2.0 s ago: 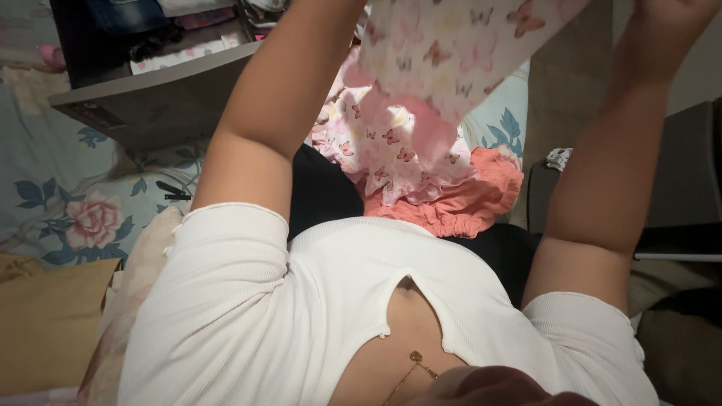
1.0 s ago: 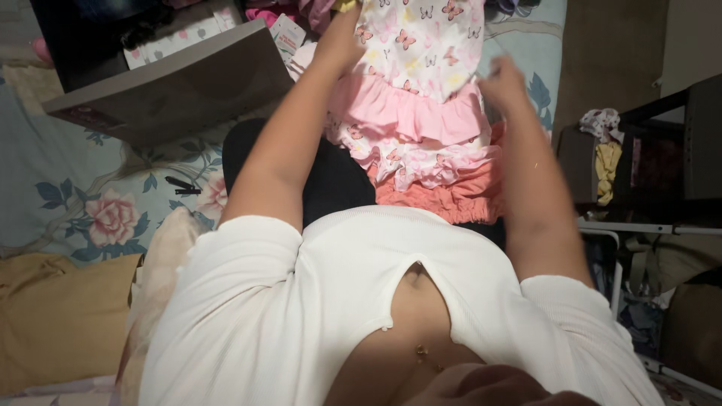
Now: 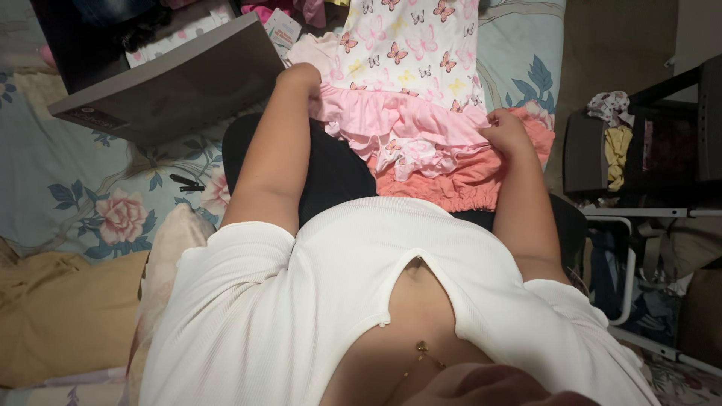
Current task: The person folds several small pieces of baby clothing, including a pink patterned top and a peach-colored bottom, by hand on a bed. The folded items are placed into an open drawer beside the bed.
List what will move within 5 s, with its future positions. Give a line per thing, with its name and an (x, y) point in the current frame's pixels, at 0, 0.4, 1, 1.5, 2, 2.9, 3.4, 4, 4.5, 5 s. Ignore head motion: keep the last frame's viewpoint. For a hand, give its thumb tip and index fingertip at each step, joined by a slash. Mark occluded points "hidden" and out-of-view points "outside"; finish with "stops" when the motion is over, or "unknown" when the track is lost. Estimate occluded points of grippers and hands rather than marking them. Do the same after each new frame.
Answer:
butterfly-print top with pink ruffles: (408, 65) (417, 58) (483, 158) (528, 159) outside (428, 116) (431, 107) (430, 105) (431, 105) (431, 99)
left hand: (313, 98)/(309, 92) (340, 109)/(332, 103) (482, 162)/(502, 142) (390, 108)/(394, 99) unknown
right hand: (477, 131)/(486, 120) (508, 100)/(512, 99) (562, 140)/(567, 125) (685, 85)/(707, 61) (667, 16)/outside (488, 193)/(485, 180) (504, 150)/(523, 119) (516, 152)/(521, 120) (480, 131)/(486, 103) (481, 108)/(488, 95)

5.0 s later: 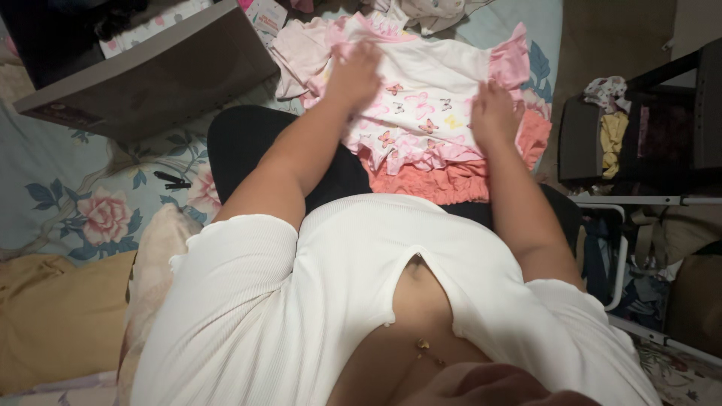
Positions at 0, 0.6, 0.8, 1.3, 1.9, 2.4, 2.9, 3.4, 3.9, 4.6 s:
butterfly-print top with pink ruffles: (425, 90) (418, 92) (423, 92) (417, 104) (420, 108) (423, 108) (423, 108) (423, 111) (411, 107) (398, 102)
left hand: (381, 78)/(379, 50) (347, 48)/(353, 21) (341, 45)/(346, 32) (349, 60)/(354, 45) (389, 74)/(393, 62) (374, 73)/(359, 45) (416, 117)/(428, 85) (423, 111)/(425, 93) (410, 79)/(418, 80) (407, 101)/(419, 67)
right hand: (476, 99)/(484, 86) (506, 65)/(505, 50) (523, 68)/(525, 55) (506, 140)/(506, 113) (497, 116)/(494, 102) (493, 96)/(505, 83) (501, 115)/(521, 95) (505, 90)/(515, 85) (458, 75)/(470, 67) (425, 118)/(443, 89)

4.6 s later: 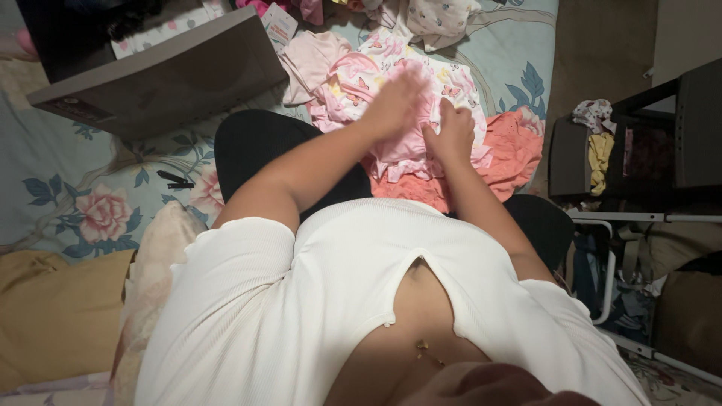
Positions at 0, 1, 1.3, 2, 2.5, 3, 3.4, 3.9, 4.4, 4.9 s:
butterfly-print top with pink ruffles: (400, 113) (405, 109) (405, 106) (409, 106) (419, 88) (452, 78) (523, 49) (559, 55) stops
butterfly-print ruffled shorts: (446, 96) (446, 96) (446, 96) (446, 96) (446, 96) (446, 96) (438, 87) (433, 107) (474, 91) hidden
left hand: (408, 113)/(422, 81) (400, 95)/(410, 79) (396, 97)/(407, 81) (409, 71)/(414, 76) (409, 104)/(416, 75) (401, 87)/(397, 61) (376, 75)/(363, 48) (387, 76)/(382, 78) (408, 58)/(408, 61) (438, 57)/(444, 51)
right hand: (425, 129)/(444, 102) (451, 96)/(457, 93) (434, 117)/(448, 90) (415, 96)/(433, 59) (399, 121)/(417, 87) (462, 90)/(471, 75) (513, 86)/(511, 64) (454, 93)/(451, 97) (454, 87)/(446, 79) (413, 120)/(425, 77)

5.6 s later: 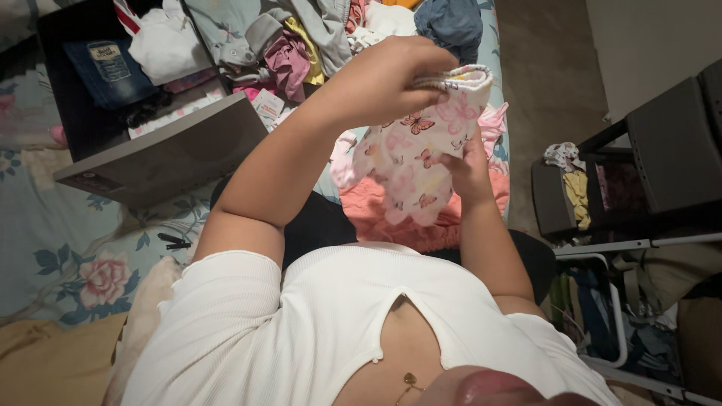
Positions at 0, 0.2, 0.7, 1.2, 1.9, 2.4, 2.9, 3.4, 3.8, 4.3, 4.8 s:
butterfly-print ruffled shorts: (420, 147) (420, 144) (423, 160) (394, 145) (416, 141) (425, 140) (411, 162) (395, 163) (390, 159) (385, 143) (381, 146)
left hand: (438, 100)/(454, 69) (442, 106)/(446, 77) (421, 119)/(444, 92) (424, 99)/(441, 84) (389, 86)/(425, 82) (363, 118)/(397, 80) (351, 157)/(356, 130) (344, 162)/(349, 143) (345, 146)/(349, 145) (344, 147)/(347, 145) (341, 157)/(341, 135)
right hand: (443, 148)/(454, 107) (454, 147)/(444, 123) (461, 133)/(462, 124) (418, 152)/(430, 136) (452, 142)/(452, 143) (477, 152)/(479, 139) (485, 134)/(489, 128) (418, 215)/(413, 193) (445, 169)/(442, 165) (423, 177)/(425, 174) (419, 196)/(425, 190)

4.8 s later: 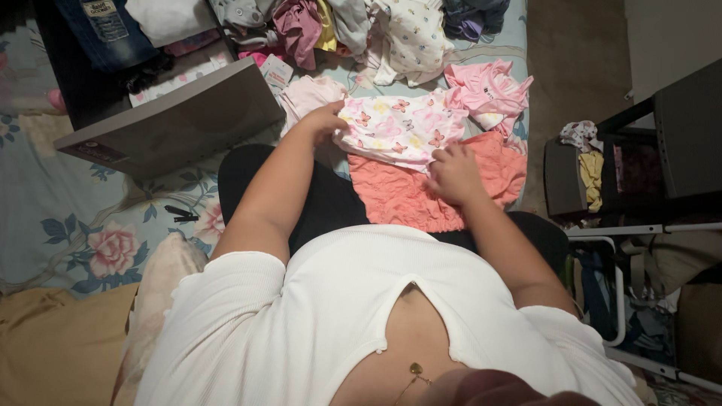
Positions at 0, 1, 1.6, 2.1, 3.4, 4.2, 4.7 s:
butterfly-print ruffled shorts: (400, 130) (421, 117) (408, 130) (393, 149) (389, 151) (377, 145) (390, 156)
left hand: (348, 129)/(349, 105) (349, 79)/(355, 82) (354, 121)/(354, 115) (342, 135)/(338, 124) (336, 120)/(337, 107) (415, 173)/(423, 165) (360, 119)/(361, 115)
right hand: (430, 175)/(437, 169) (485, 132)/(483, 123) (456, 168)/(451, 160) (449, 132)/(455, 125) (437, 142)/(448, 127) (437, 152)/(429, 141) (432, 166)/(431, 160)

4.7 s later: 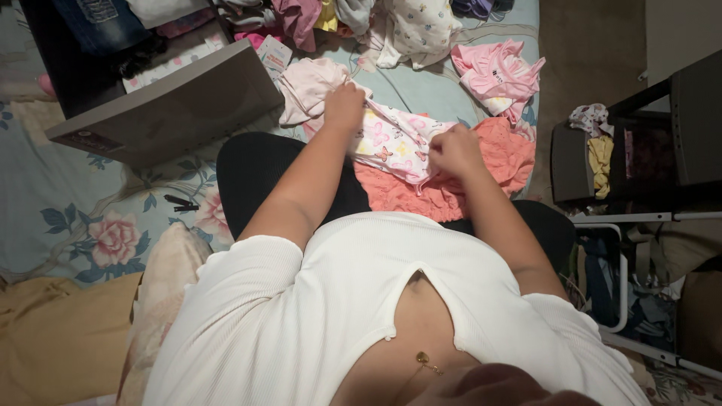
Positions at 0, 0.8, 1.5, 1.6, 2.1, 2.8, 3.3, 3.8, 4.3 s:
butterfly-print ruffled shorts: (391, 141) (378, 137) (395, 135) (406, 136) (386, 131) (383, 123) (383, 125) (376, 123) (374, 119)
left hand: (361, 103)/(361, 99) (410, 153)/(417, 124) (418, 164)/(419, 130) (418, 165)/(421, 132) (380, 82)/(385, 99) (362, 102)/(357, 73) (376, 136)/(384, 94) (353, 116)/(368, 87) (389, 138)/(383, 102)
right hand: (434, 151)/(433, 145) (421, 146)/(427, 120) (446, 128)/(455, 119) (451, 124)/(466, 110) (396, 111)/(400, 97) (379, 166)/(381, 150) (381, 168)/(384, 158) (380, 171)/(380, 161) (383, 160)/(389, 133)

